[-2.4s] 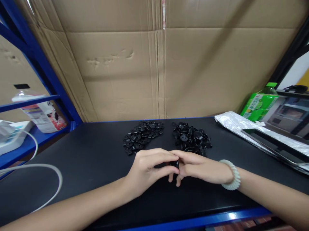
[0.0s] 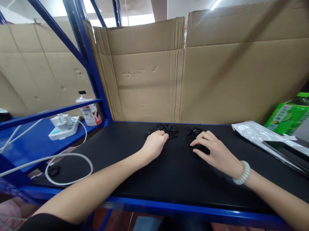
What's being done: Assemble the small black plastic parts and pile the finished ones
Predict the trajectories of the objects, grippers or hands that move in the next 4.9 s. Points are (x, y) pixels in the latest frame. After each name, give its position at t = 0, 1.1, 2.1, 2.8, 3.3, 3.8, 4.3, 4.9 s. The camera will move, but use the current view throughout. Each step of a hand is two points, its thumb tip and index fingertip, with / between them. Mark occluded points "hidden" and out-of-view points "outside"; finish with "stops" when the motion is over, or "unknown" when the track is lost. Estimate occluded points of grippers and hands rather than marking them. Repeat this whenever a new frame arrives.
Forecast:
small black plastic part: hidden (188, 152) (193, 169) (193, 153) hidden hidden hidden hidden
left hand: (166, 139)/(168, 142) (191, 160)/(193, 149) (200, 177)/(205, 170) (188, 152)/(190, 144) (189, 167)/(195, 158) (190, 166)/(184, 147) (176, 154)/(183, 148) (179, 155)/(184, 151)
right hand: (196, 149)/(191, 148) (191, 154)/(189, 152) (197, 178)/(187, 165) (200, 164)/(186, 147) (209, 134)/(205, 126) (195, 149)/(188, 147) (198, 169)/(189, 170) (192, 160)/(187, 156)

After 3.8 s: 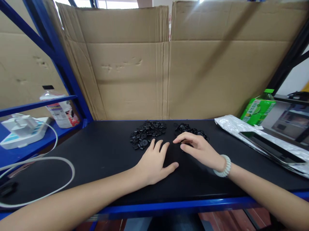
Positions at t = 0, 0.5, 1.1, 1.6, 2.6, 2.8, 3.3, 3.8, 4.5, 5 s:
small black plastic part: hidden hidden hidden hidden hidden hidden hidden hidden (162, 142) (174, 156)
left hand: (177, 163)/(170, 144) (163, 152)/(170, 145) (166, 152)/(171, 148) (177, 159)/(181, 152) (178, 165)/(184, 160) (177, 163)/(183, 161) (171, 149)/(174, 142) (177, 169)/(182, 156) (162, 146)/(166, 142) (176, 162)/(179, 154)
right hand: (181, 146)/(174, 144) (183, 165)/(175, 167) (178, 156)/(173, 153) (177, 161)/(170, 154) (182, 167)/(174, 161) (182, 167)/(172, 159) (187, 144)/(179, 133) (194, 127)/(190, 131) (176, 149)/(172, 150) (174, 157)/(164, 147)

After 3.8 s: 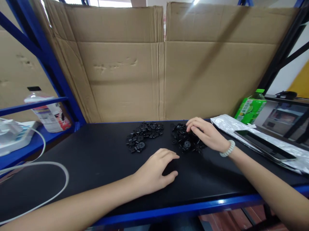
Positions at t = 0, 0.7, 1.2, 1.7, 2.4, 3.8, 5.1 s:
small black plastic part: hidden (160, 144) (172, 159) (174, 163) (173, 166) hidden hidden
left hand: (175, 172)/(181, 158) (159, 148)/(163, 144) (174, 165)/(178, 157) (179, 170)/(180, 161) (175, 172)/(180, 167) (166, 161)/(173, 159) (175, 166)/(180, 161)
right hand: (191, 128)/(188, 132) (174, 152)/(170, 153) (172, 160)/(162, 150) (174, 167)/(167, 160) (177, 172)/(170, 166) (184, 144)/(181, 156) (178, 168)/(166, 159)

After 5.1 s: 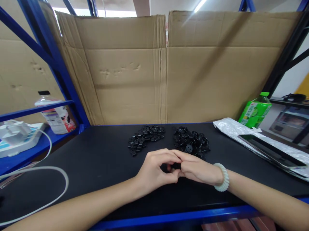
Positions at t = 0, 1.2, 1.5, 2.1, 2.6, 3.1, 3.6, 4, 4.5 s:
small black plastic part: hidden hidden hidden (172, 158) (173, 160) (178, 165) hidden hidden hidden
left hand: (177, 170)/(182, 165) (161, 153)/(162, 152) (147, 141)/(142, 142) (176, 167)/(178, 154) (177, 168)/(182, 158) (180, 169)/(184, 163) (170, 162)/(175, 151) (157, 151)/(164, 146) (131, 157)/(130, 148)
right hand: (180, 173)/(168, 163) (187, 142)/(179, 132) (180, 158)/(171, 153) (174, 156)/(169, 154) (173, 163)/(167, 154) (178, 170)/(164, 156) (185, 148)/(179, 141) (189, 139)/(183, 133) (183, 153)/(176, 152)

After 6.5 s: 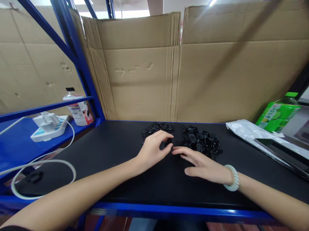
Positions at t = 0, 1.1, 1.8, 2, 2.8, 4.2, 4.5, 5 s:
small black plastic part: (169, 141) (186, 162) (188, 165) (187, 159) hidden hidden hidden hidden
left hand: (171, 145)/(174, 140) (189, 169)/(191, 160) (186, 168)/(186, 168) (180, 158)/(184, 152) (181, 170)/(183, 157) (190, 168)/(192, 159) (188, 170)/(191, 164) (192, 173)/(194, 165)
right hand: (185, 173)/(174, 157) (185, 167)/(177, 161) (188, 174)/(179, 164) (188, 167)/(178, 153) (198, 143)/(192, 133) (188, 168)/(178, 159) (190, 169)/(180, 161) (192, 174)/(183, 164)

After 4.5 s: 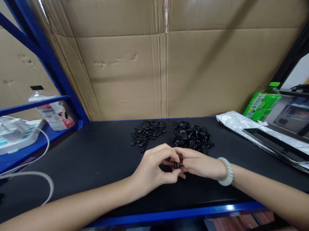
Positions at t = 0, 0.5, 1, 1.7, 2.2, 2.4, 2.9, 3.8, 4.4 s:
small black plastic part: (176, 165) (179, 166) (175, 158) hidden hidden hidden hidden hidden hidden
small black plastic part: hidden hidden hidden hidden hidden (173, 164) (176, 164) (178, 173) (177, 172)
left hand: (179, 171)/(182, 165) (183, 175)/(185, 165) (167, 158)/(172, 153) (166, 168)/(162, 151) (169, 167)/(172, 159) (177, 170)/(178, 160) (179, 170)/(181, 161) (184, 181)/(184, 172) (180, 179)/(182, 170)
right hand: (182, 170)/(170, 162) (183, 176)/(173, 167) (183, 169)/(169, 155) (187, 143)/(178, 134) (184, 151)/(176, 150) (179, 161)/(176, 156) (178, 169)/(170, 164) (182, 182)/(173, 171) (183, 182)/(172, 168)

